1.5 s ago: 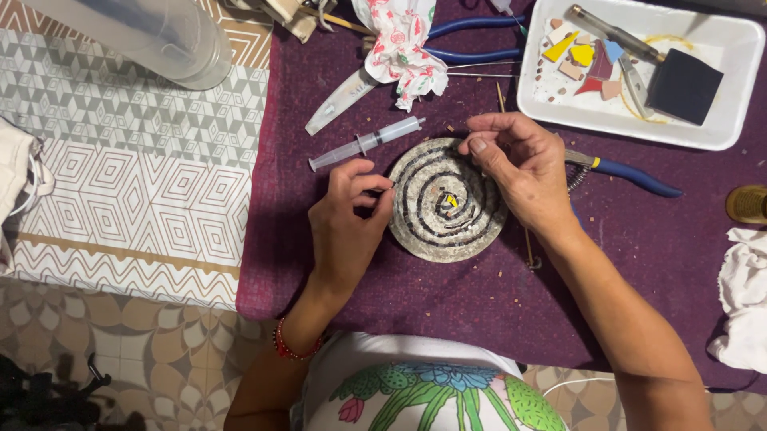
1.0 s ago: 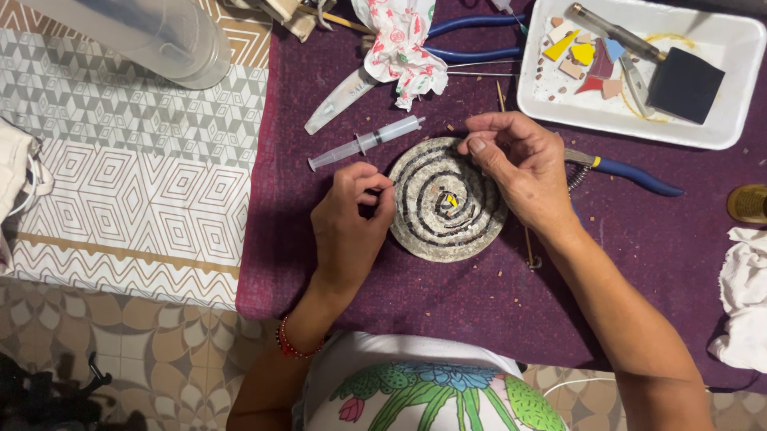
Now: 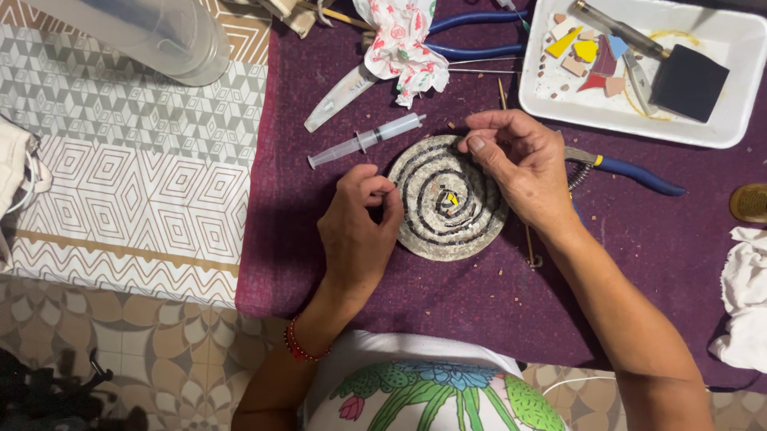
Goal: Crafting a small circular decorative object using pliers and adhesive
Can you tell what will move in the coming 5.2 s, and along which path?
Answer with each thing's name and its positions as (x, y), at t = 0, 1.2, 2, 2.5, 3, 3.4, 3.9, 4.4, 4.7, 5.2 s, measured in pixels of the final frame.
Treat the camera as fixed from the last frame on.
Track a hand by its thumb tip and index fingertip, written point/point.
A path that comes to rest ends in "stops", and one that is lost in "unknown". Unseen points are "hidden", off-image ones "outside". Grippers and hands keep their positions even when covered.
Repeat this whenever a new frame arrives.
tiny mosaic tile piece: hidden hidden hidden hidden (504, 136) (486, 151) (482, 150) (481, 153) (480, 153) (472, 173)
left hand: (390, 191)/(374, 167) (368, 182)/(362, 158) (530, 53)/(539, 60) (545, 75)/(545, 63) (504, 136)/(505, 136) (491, 159)/(494, 141) (484, 161)/(486, 159) (482, 170)/(481, 161) (480, 162)/(481, 160) (474, 181)/(447, 142)
right hand: (465, 140)/(467, 120) (581, 82)/(586, 69) (595, 84)/(587, 75) (587, 79)/(586, 72) (509, 141)/(502, 131) (491, 158)/(480, 156) (479, 159)/(467, 166) (480, 161)/(470, 173) (478, 160)/(471, 164) (476, 173)/(461, 169)

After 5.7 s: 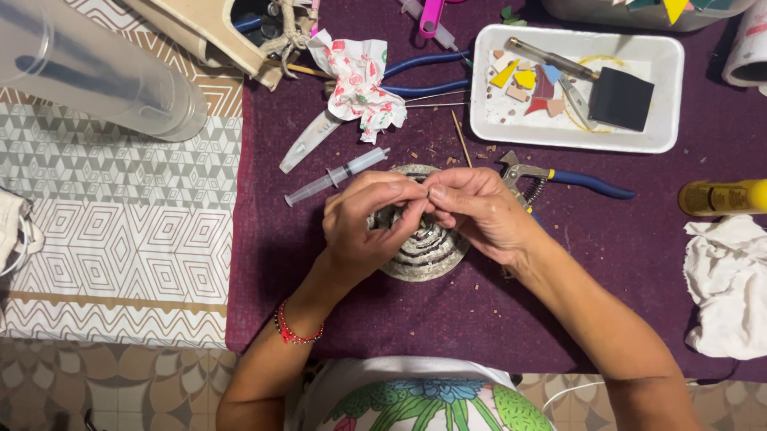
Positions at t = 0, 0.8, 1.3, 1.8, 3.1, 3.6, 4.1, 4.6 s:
thin wooden skewer: (481, 194) (481, 194) (481, 194) (481, 194) (481, 194) (477, 187) (499, 187) (440, 255)
tiny mosaic tile piece: (428, 193) (426, 187) hidden hidden (357, 219) stops
left hand: (427, 196)/(406, 186) (422, 185)/(403, 181) (399, 189)/(375, 199) (352, 227)/(329, 223) (356, 219)/(357, 210) (357, 224)/(343, 211) (341, 229)/(326, 213) (373, 262)/(264, 205)
right hand: (434, 189)/(421, 190) (427, 187)/(424, 186) (428, 185)/(425, 181) (438, 157)/(436, 154) (438, 170)/(443, 164) (494, 241)/(506, 241) (546, 253)/(551, 253) (532, 278)/(541, 283)

